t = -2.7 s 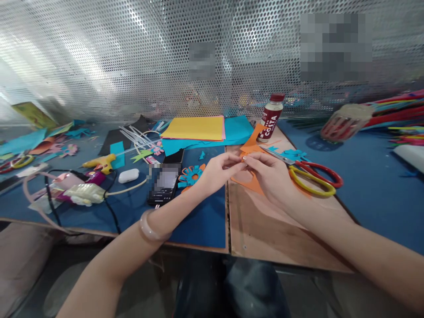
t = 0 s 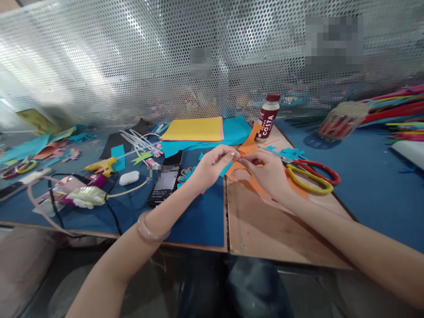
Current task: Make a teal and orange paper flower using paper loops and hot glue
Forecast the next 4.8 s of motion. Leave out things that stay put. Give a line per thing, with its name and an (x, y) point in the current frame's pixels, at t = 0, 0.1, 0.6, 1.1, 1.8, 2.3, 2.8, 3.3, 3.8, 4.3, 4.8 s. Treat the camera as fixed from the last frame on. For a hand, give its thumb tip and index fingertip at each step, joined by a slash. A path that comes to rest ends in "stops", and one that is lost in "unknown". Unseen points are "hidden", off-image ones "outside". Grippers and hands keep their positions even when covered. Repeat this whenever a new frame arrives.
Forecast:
small orange paper piece: (237, 157) (239, 159) (233, 175) (226, 192) stops
left hand: (235, 152)/(238, 159) (241, 156)/(239, 163) (249, 162)/(242, 167) (244, 161)/(241, 161) (243, 161)/(242, 161) (243, 162)/(244, 161) (242, 160)/(240, 159) (243, 161)/(241, 159) (239, 157)/(238, 157) (230, 158)/(230, 153) (156, 105)/(186, 119)
right hand: (239, 157)/(242, 163) (241, 156)/(243, 161) (244, 155)/(246, 160) (249, 160)/(243, 160) (247, 159)/(245, 164) (246, 157)/(247, 162) (244, 157)/(245, 160) (245, 157)/(248, 163) (245, 154)/(246, 161) (249, 145)/(246, 162) (228, 194)/(228, 194)

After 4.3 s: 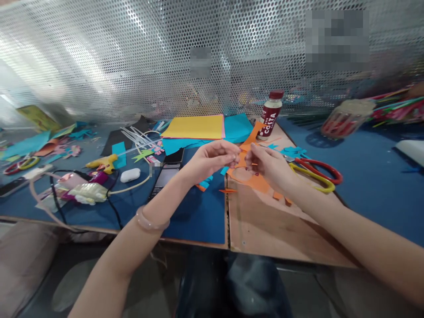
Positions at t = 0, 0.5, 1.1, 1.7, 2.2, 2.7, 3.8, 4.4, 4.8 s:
small orange paper piece: (228, 191) (224, 190) (233, 166) (233, 165) (234, 166) hidden (240, 172) (240, 171) (240, 168)
left hand: (232, 155)/(232, 151) (157, 101)/(187, 115) (243, 174)/(235, 178) (241, 172)/(231, 167) (237, 158)/(237, 158) (237, 163)/(237, 159) (242, 172)/(239, 152) (243, 169)/(243, 167) (241, 168)/(241, 168)
right hand: (251, 143)/(247, 159) (229, 192)/(229, 192) (245, 166)/(237, 159) (239, 160)/(237, 165) (240, 164)/(235, 155) unknown

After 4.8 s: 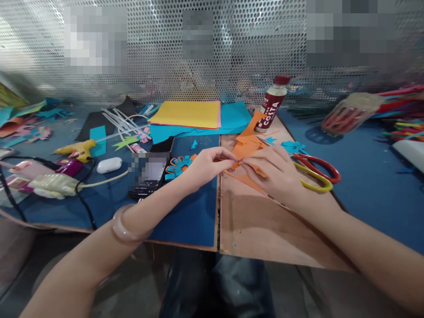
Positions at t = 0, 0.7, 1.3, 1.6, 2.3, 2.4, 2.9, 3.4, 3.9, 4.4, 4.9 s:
left hand: (237, 163)/(237, 163) (240, 166)/(239, 163) (240, 166)/(239, 159) (239, 168)/(241, 159) (240, 168)/(243, 155) (241, 168)/(243, 155) (240, 166)/(240, 154) (242, 167)/(242, 151) (241, 166)/(241, 147) stops

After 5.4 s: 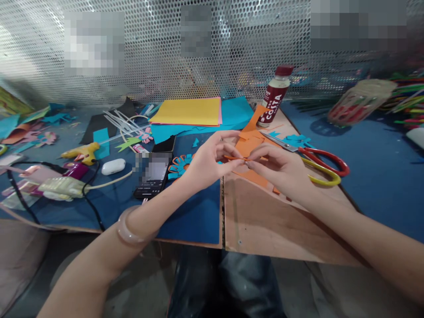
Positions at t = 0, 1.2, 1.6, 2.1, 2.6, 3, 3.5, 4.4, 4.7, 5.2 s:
left hand: (245, 163)/(241, 136) (245, 164)/(242, 134) (243, 161)/(238, 134) (244, 163)/(240, 136) (245, 164)/(244, 142) (244, 162)/(241, 142) (243, 160)/(244, 148) (246, 162)/(241, 159) (244, 155)/(237, 153) (244, 158)/(240, 155)

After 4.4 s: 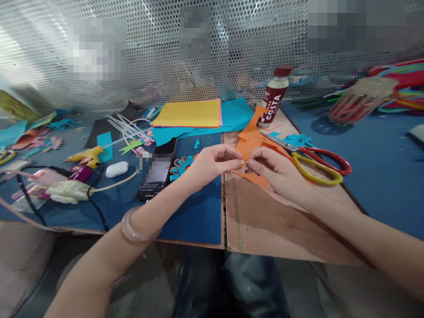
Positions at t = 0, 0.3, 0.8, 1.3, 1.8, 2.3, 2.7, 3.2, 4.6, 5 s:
right hand: (246, 161)/(247, 164) (251, 158)/(251, 159) (249, 162)/(245, 158) (247, 162)/(242, 162) (246, 162)/(242, 164) (245, 165)/(241, 168) (241, 165)/(239, 168) (242, 166)/(243, 173) (244, 164)/(240, 167) (244, 164)/(240, 168)

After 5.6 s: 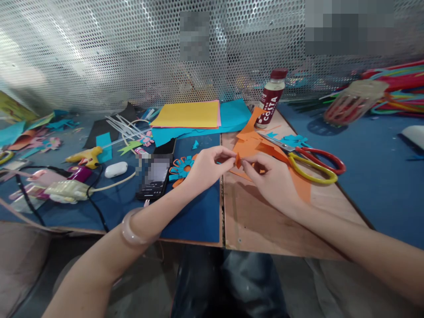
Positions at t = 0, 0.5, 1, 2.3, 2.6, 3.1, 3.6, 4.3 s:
small orange paper piece: (238, 161) (238, 160) (238, 162) (207, 156) (210, 158) (212, 142) (209, 145) (215, 149)
teal and orange paper flower: (185, 170) (185, 170) (185, 170) (182, 181) (183, 188) (186, 153) (185, 151) (190, 155)
left hand: (237, 160)/(237, 159) (237, 158)/(237, 156) (237, 158)/(237, 156) (190, 182)/(202, 153) (191, 188)/(202, 158) (199, 161)/(194, 157) (200, 163)/(196, 155) (201, 159)/(198, 156)
right hand: (243, 164)/(241, 169) (243, 159)/(243, 167) (241, 160)/(242, 169) (203, 157)/(211, 162) (206, 160)/(212, 165) (211, 145)/(220, 152) (210, 148)/(214, 154) (208, 151)/(211, 155)

